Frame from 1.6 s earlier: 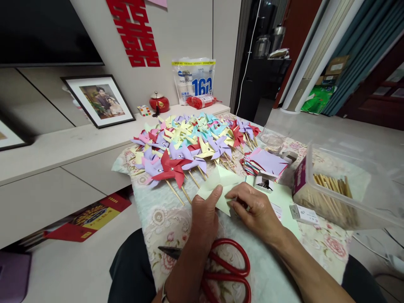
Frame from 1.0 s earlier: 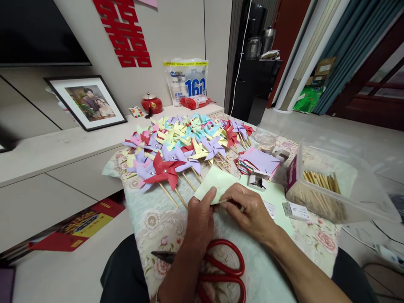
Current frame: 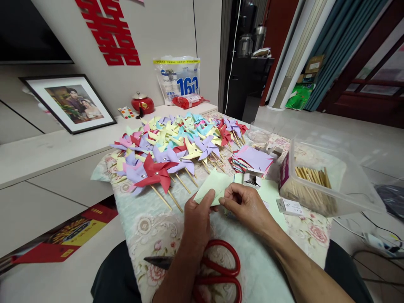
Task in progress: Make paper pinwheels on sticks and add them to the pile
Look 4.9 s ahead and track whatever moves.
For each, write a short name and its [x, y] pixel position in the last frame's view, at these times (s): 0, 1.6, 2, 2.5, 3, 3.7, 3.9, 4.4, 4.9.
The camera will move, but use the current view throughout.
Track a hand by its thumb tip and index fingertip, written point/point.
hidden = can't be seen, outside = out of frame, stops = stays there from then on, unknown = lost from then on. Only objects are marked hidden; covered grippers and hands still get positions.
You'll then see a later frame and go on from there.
light green pinwheel paper: [214, 186] [226, 200] [226, 199] [227, 196] [228, 192] [239, 175] [237, 175] [238, 176] [233, 178]
left hand: [216, 192]/[217, 191] [226, 200]/[222, 195] [227, 201]/[225, 195] [227, 198]/[223, 192] [223, 193]/[221, 189] [223, 194]/[220, 193] [220, 195]/[219, 196] [224, 197]/[220, 191] [225, 197]/[222, 196]
right hand: [221, 199]/[227, 205] [229, 194]/[228, 169] [227, 203]/[228, 168] [228, 197]/[231, 165] [229, 191]/[233, 162] [240, 178]/[252, 154] [238, 180]/[251, 154] [239, 178]/[250, 154] [234, 183]/[243, 157]

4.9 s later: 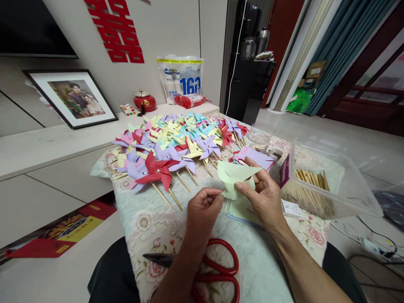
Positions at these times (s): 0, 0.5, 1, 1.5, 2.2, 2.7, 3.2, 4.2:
right hand: [236, 182]/[245, 157] [237, 180]/[245, 157] [236, 181]/[242, 158] [236, 181]/[243, 159] [239, 180]/[245, 158] stops

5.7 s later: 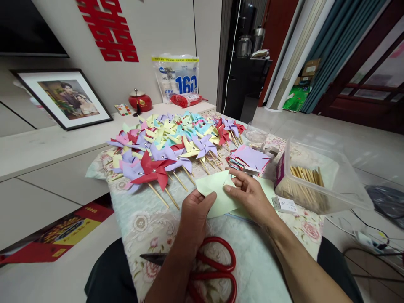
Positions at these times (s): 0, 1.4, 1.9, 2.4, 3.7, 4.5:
light green pinwheel paper: [218, 192] [217, 192] [218, 192] [210, 189] stops
left hand: [221, 192]/[218, 183] [223, 194]/[220, 181] [226, 196]/[223, 186] [212, 189]/[211, 182] [214, 191]/[210, 185] [221, 195]/[217, 187]
right hand: [224, 187]/[224, 170] [225, 189]/[226, 167] [221, 193]/[224, 168] [226, 188]/[222, 181] [220, 199]/[218, 205] [222, 194]/[224, 201]

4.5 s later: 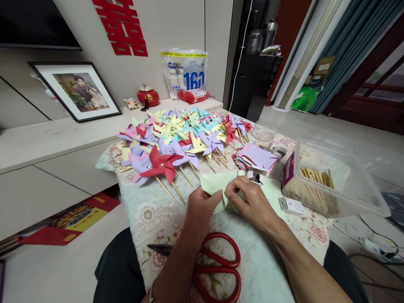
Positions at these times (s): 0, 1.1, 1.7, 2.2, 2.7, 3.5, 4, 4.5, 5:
light green pinwheel paper: [218, 187] [220, 187] [221, 187] [220, 187] [227, 201] [232, 200] [234, 193] [241, 177] [232, 182]
left hand: [228, 192]/[224, 184] [228, 192]/[225, 187] [228, 192]/[225, 186] [227, 191]/[225, 186] [227, 206]/[229, 206] [227, 207]/[236, 204] [234, 183]/[229, 177] [244, 183]/[236, 176] [235, 185]/[231, 179]
right hand: [229, 191]/[231, 198] [231, 191]/[232, 198] [231, 191]/[232, 198] [232, 187]/[232, 191] [237, 192]/[229, 166] [233, 204]/[224, 170] [237, 196]/[232, 161] [241, 180]/[248, 152] [235, 184]/[239, 156]

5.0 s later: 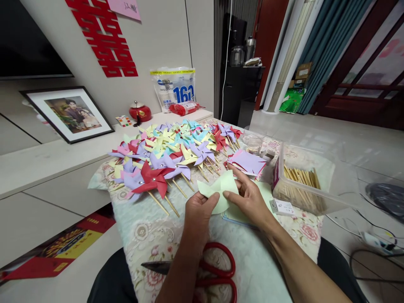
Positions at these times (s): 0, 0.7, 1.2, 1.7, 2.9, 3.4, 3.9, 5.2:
light green pinwheel paper: [221, 190] [214, 191] [208, 191] [210, 190] [216, 196] [216, 196] [217, 196] [220, 208]
left hand: [223, 193]/[221, 187] [216, 192]/[215, 191] [207, 191]/[206, 193] [213, 193]/[210, 192] [220, 198]/[219, 194] [221, 200]/[220, 195] [222, 200]/[220, 196] [216, 214]/[216, 214]
right hand: [223, 192]/[227, 164] [224, 192]/[226, 165] [222, 196]/[215, 192] [220, 199]/[217, 201] [222, 202]/[225, 206] [223, 203]/[225, 206] [222, 202]/[225, 207] [224, 212]/[214, 178]

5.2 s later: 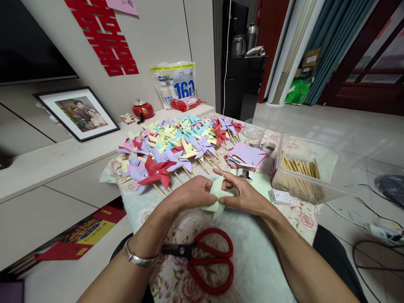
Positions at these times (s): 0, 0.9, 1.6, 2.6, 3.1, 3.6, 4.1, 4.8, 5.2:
light green pinwheel paper: [218, 197] [223, 193] [223, 184] [209, 185] [208, 186] [206, 186] [207, 187] stops
left hand: [214, 202]/[214, 202] [222, 187]/[220, 189] [227, 184]/[225, 177] [210, 183]/[214, 178] unknown
right hand: [222, 200]/[213, 170] [226, 193]/[219, 164] [225, 184]/[223, 161] [219, 191]/[216, 167] [220, 190]/[213, 172] [221, 192]/[213, 188] [216, 196]/[212, 197] [223, 194]/[213, 192] [217, 194]/[214, 197]

